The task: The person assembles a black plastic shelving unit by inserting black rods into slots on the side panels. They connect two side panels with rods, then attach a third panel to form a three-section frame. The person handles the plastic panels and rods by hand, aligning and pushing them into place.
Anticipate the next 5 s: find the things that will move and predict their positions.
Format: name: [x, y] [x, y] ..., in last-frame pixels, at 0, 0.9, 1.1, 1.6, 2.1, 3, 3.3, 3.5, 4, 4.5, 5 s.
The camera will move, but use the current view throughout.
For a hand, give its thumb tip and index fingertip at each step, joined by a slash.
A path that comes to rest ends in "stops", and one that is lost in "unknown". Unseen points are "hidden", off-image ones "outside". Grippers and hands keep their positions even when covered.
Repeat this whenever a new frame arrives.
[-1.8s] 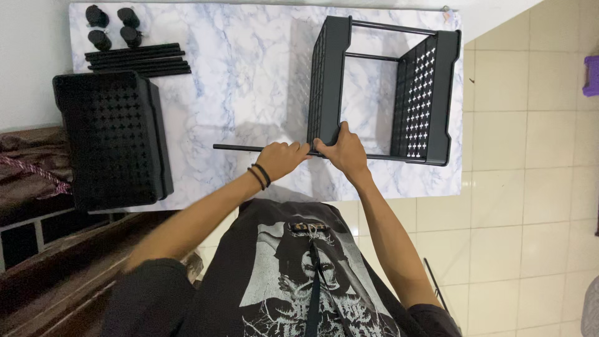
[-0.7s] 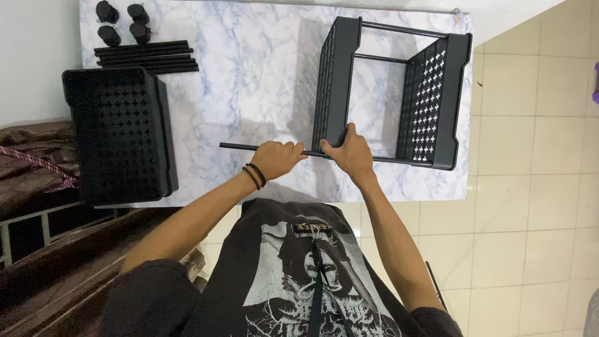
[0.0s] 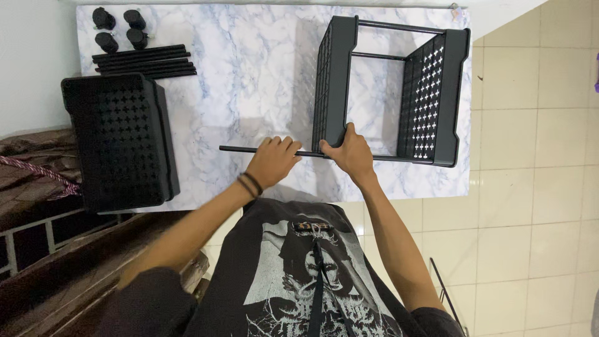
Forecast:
black plastic shelf frame: [390, 91] [390, 91] [392, 90] [391, 88] [390, 89] [390, 89] [391, 89] [388, 86] [378, 90] [402, 100] [402, 100]
black rod: [270, 152] [271, 153] [271, 152] [270, 151] [271, 152] [270, 151] [270, 150] [268, 151] [260, 156] [286, 164] [286, 164]
left hand: [299, 160]/[297, 149] [300, 156]/[281, 162] [300, 164]/[297, 148] [316, 159]/[301, 160] [325, 154]/[310, 164] [316, 153]/[298, 158] [317, 152]/[301, 165] [311, 154]/[304, 148] [286, 158]/[284, 139] [186, 118]/[189, 113] [198, 117]/[202, 114]
right hand: [321, 143]/[345, 138] [321, 144]/[345, 139] [322, 142]/[346, 136] [322, 142]/[346, 136] [321, 142]/[346, 138] [323, 142]/[347, 137] [322, 143]/[346, 136] [319, 140]/[344, 131] [309, 143]/[336, 138] [258, 105]/[265, 88] [214, 80]/[208, 67]

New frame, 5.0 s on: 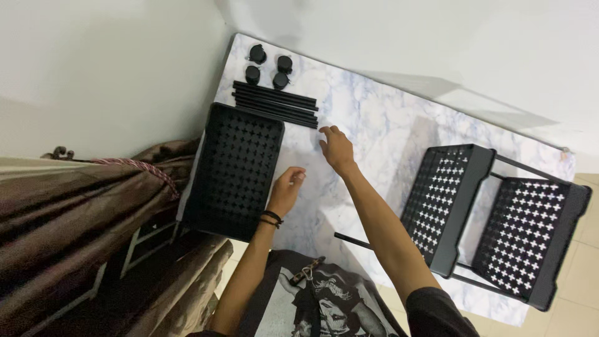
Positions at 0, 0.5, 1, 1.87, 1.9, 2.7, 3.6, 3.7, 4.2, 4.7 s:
black plastic shelf frame: [493, 223] [493, 223] [493, 223] [493, 223] [493, 223] [481, 235] [469, 241] [469, 245] [475, 258] [467, 251]
black rod: [277, 117] [276, 116] [280, 118] [377, 190] [378, 192] [388, 198] [381, 187] [380, 186] [381, 177] [388, 177]
left hand: [303, 175]/[303, 171] [306, 176]/[308, 174] [308, 177]/[309, 174] [385, 198]/[391, 181] [387, 199]/[395, 183] [398, 201]/[395, 193] [395, 189]/[389, 185] [394, 187]/[388, 184] [397, 176]/[391, 172] [403, 177]/[399, 172]
right hand: [322, 142]/[322, 131] [316, 135]/[319, 127] [318, 134]/[318, 130] [407, 200]/[406, 196] [410, 202]/[407, 198] [442, 201]/[451, 195] [422, 219]/[428, 213] [420, 220]/[426, 214] [462, 191]/[471, 182] [443, 176]/[439, 177]

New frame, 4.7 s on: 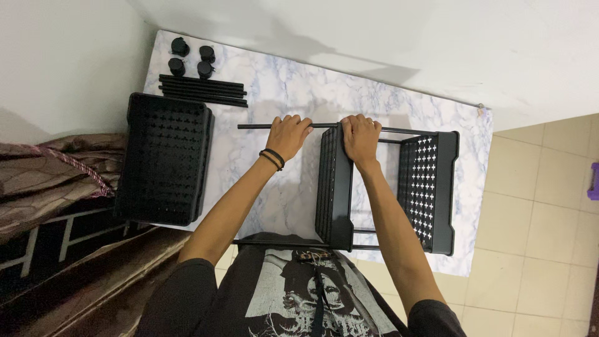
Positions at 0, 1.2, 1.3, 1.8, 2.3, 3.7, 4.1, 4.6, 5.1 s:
left hand: [311, 128]/[308, 125] [317, 131]/[314, 123] [319, 130]/[311, 125] [325, 124]/[305, 135] [329, 132]/[319, 126] [330, 127]/[315, 132] [330, 123]/[312, 133] [291, 128]/[287, 118] [302, 117]/[280, 126]

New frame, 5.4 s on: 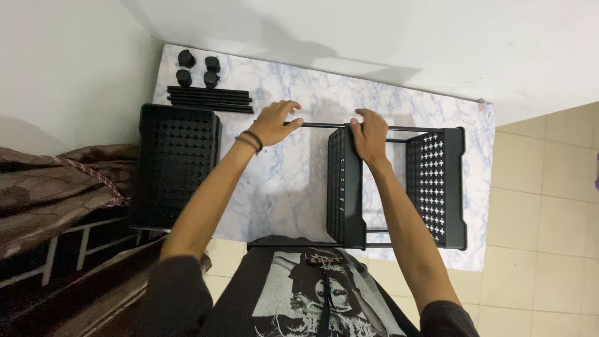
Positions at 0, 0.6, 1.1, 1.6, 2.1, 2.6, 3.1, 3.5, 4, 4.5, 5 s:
black plastic shelf frame: [397, 186] [413, 183] [401, 184] [402, 178] [421, 189] [416, 150] [413, 139] [426, 144] [443, 162] stops
black rod: [212, 107] [212, 107] [212, 107] [212, 107] [212, 107] [212, 107] [212, 107] [212, 107] [212, 107] [212, 107] [226, 93]
left hand: [300, 122]/[297, 109] [258, 203]/[269, 203] [321, 256]/[313, 225] [349, 235]/[341, 216] [365, 181]/[352, 165] [374, 125]/[355, 140] [376, 110]/[358, 123] [343, 128]/[345, 128] [264, 127]/[264, 124] [239, 103]/[241, 101] [238, 104]/[243, 103]
right hand: [353, 120]/[357, 111] [462, 218]/[474, 214] [469, 245]/[488, 244] [476, 227]/[472, 215] [510, 176]/[501, 168] [498, 133]/[490, 131] [494, 117]/[486, 117] [506, 120]/[547, 106] [280, 168]/[282, 156] [278, 108]/[278, 99] [275, 106]/[276, 103]

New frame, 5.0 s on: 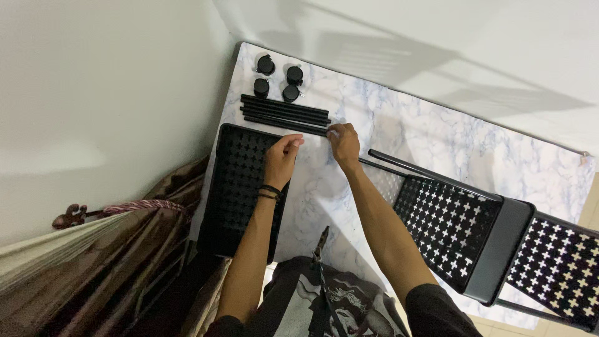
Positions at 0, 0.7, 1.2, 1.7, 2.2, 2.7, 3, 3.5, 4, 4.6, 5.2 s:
black plastic shelf frame: [510, 251] [510, 251] [510, 251] [510, 251] [517, 260] [515, 262] [513, 260] [514, 260] [510, 258] [516, 259] [518, 261]
black rod: [285, 123] [294, 121] [332, 162] [366, 243] [408, 288] [404, 293] [407, 293] [395, 281] [396, 287] [399, 283] [413, 299]
left hand: [298, 140]/[301, 137] [293, 144]/[297, 141] [329, 174]/[330, 157] [373, 240]/[373, 231] [409, 278]/[406, 269] [408, 282]/[406, 272] [409, 284]/[415, 274] [410, 277]/[392, 267] [419, 280]/[398, 273] [418, 283]/[406, 270] [430, 297]/[423, 280]
right hand: [329, 134]/[330, 130] [339, 128]/[339, 127] [371, 170]/[370, 167] [403, 265]/[412, 249] [465, 299]/[486, 282] [446, 306]/[472, 279] [443, 303]/[466, 277] [441, 302]/[464, 276] [441, 302]/[463, 276] [441, 302]/[466, 276] [444, 304]/[468, 279]

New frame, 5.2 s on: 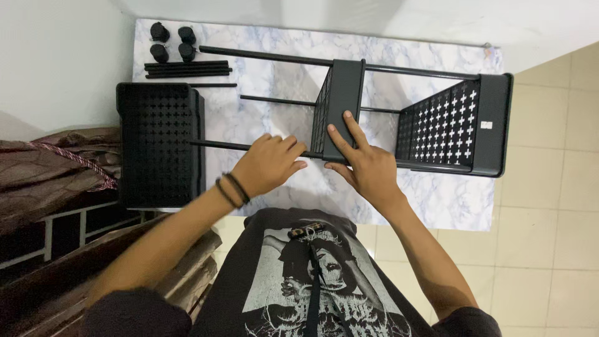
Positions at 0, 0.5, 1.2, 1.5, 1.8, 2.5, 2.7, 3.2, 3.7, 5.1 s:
left hand: [307, 164]/[300, 151] [300, 160]/[285, 155] [312, 169]/[309, 146] [311, 159]/[308, 142] [313, 160]/[301, 154] [310, 165]/[305, 147] [304, 163]/[299, 146] [313, 156]/[297, 161] [311, 160]/[302, 149] [317, 161]/[299, 154]

